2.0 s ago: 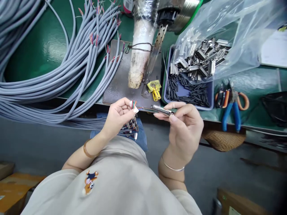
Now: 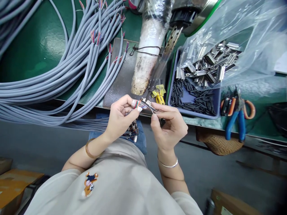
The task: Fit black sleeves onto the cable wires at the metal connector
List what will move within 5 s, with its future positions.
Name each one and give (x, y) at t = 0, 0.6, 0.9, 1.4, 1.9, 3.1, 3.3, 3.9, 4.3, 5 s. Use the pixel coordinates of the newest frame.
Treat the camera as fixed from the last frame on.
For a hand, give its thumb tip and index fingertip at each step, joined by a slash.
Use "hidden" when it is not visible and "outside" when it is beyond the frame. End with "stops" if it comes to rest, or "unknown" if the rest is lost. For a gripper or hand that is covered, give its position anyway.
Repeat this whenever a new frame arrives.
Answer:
grey cable with coloured wire ends: (137, 105) (137, 102) (138, 101) (138, 102) (136, 103) (137, 102) (137, 103) (136, 104) (137, 102) (139, 112)
metal multi-pin connector: (148, 106) (150, 104) (150, 103) (148, 104) (147, 104) (147, 103) (146, 103) (146, 103) (147, 102) (148, 112)
left hand: (145, 108)/(134, 110) (151, 108)/(136, 108) (151, 107)/(135, 107) (148, 106)/(137, 108) (149, 107)/(135, 108) (147, 107)/(136, 108) (147, 108)/(136, 108) (144, 109)/(137, 108) (146, 107)/(137, 107) (144, 118)/(137, 116)
right hand: (152, 115)/(152, 117) (150, 111)/(151, 114) (150, 111)/(151, 113) (149, 110)/(150, 112) (148, 112)/(149, 115) (147, 110)/(149, 110) (147, 111)/(150, 113) (146, 110)/(148, 111) (145, 107)/(148, 108) (153, 116)/(152, 114)

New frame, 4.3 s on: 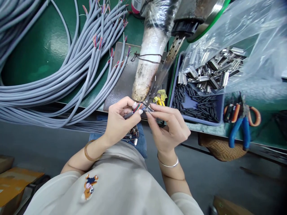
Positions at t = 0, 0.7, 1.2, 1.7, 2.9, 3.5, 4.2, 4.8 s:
grey cable with coloured wire ends: (138, 108) (139, 117) (137, 124) (137, 118) (137, 113) (141, 114) (138, 113) (137, 108)
metal multi-pin connector: (147, 108) (149, 118) (145, 121) (146, 121) (144, 109) (149, 113) (144, 110) (144, 106)
thin silver solder wire: hidden (162, 106) (160, 109) (180, 111) (160, 100) (162, 99) hidden hidden
left hand: (147, 113)/(137, 113) (144, 124)/(137, 122) (143, 131)/(137, 129) (143, 125)/(135, 116) (143, 115)/(138, 116) (151, 121)/(139, 116) (146, 118)/(138, 116) (143, 109)/(137, 112)
right hand: (146, 112)/(148, 114) (154, 122)/(152, 121) (147, 127)/(146, 128) (185, 142)/(210, 143) (149, 120)/(149, 124) (151, 119)/(154, 122) (150, 120)/(151, 122) (150, 115)/(152, 119)

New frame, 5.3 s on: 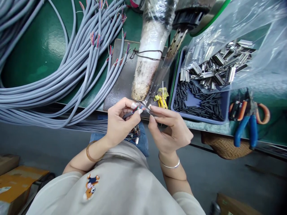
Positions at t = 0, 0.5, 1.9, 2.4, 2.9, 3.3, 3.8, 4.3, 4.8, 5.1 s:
grey cable with coloured wire ends: (137, 109) (137, 111) (136, 114) (136, 113) (138, 108) (138, 108) (138, 108) (139, 108) (139, 115) (138, 115)
metal multi-pin connector: (144, 106) (143, 106) (144, 114) (144, 111) (147, 107) (148, 105) (147, 107) (148, 106) (148, 111) (145, 111)
thin silver solder wire: (163, 94) hidden (175, 104) (163, 99) (163, 95) (163, 94) (161, 95) (161, 94) (164, 97) (177, 103)
left hand: (146, 109)/(137, 112) (145, 112)/(139, 115) (143, 116)/(134, 116) (144, 117)/(135, 115) (147, 112)/(137, 110) (153, 111)/(137, 111) (143, 112)/(136, 113) (149, 111)/(137, 112) (150, 121)/(142, 120) (148, 120)/(136, 117)
right hand: (148, 115)/(151, 120) (148, 116)/(150, 121) (143, 123)/(152, 121) (148, 119)/(149, 123) (149, 114)/(151, 118) (148, 113)/(151, 116) (147, 114)/(151, 118) (149, 112)/(151, 118) (148, 120)/(151, 126) (204, 131)/(208, 129)

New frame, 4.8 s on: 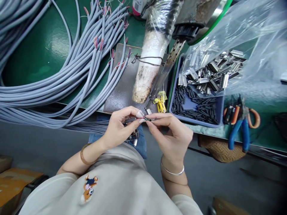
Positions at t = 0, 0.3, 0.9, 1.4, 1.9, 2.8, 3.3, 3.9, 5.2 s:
grey cable with coloured wire ends: (139, 117) (138, 116) (139, 111) (139, 110) (139, 112) (138, 124) (138, 118) (140, 110) (139, 110)
metal multi-pin connector: (148, 113) (146, 113) (147, 110) (148, 110) (150, 113) (146, 122) (144, 114) (146, 107) (146, 108)
thin silver solder wire: (164, 100) (176, 106) hidden hidden hidden (176, 111) (167, 95) (163, 94) hidden
left hand: (150, 123)/(142, 121) (148, 121)/(137, 119) (149, 115)/(138, 114) (153, 114)/(138, 113) (151, 117)/(137, 115) (145, 131)/(138, 127) (144, 123)/(136, 120) (148, 114)/(138, 114) (150, 115)/(138, 114)
right hand: (147, 122)/(150, 128) (201, 133)/(204, 131) (149, 118)/(151, 124) (148, 116)/(152, 122) (154, 127)/(157, 132) (183, 132)/(185, 127) (148, 123)/(149, 127) (149, 116)/(151, 120) (148, 115)/(150, 121)

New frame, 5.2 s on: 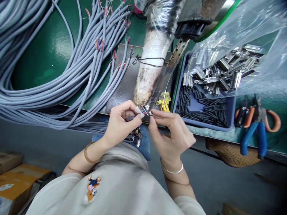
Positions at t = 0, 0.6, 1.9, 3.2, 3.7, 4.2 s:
grey cable with coloured wire ends: (140, 112) (137, 121) (140, 131) (141, 128) (138, 123) (138, 119)
metal multi-pin connector: (148, 110) (150, 120) (147, 128) (148, 120) (144, 117) (145, 113)
small black sleeve: hidden hidden (192, 101) (150, 133) (145, 128) (145, 122)
thin silver solder wire: hidden hidden hidden (181, 114) (164, 114) (171, 110)
left hand: (152, 118)/(139, 116) (138, 114)/(145, 124) (146, 137)/(145, 137) (148, 136)/(144, 132) (146, 128)/(139, 127) (145, 122)/(137, 122)
right hand: (150, 118)/(151, 124) (132, 134)/(142, 138) (190, 102)/(189, 103) (214, 152)/(193, 135) (152, 133)/(152, 135) (169, 132)/(169, 129)

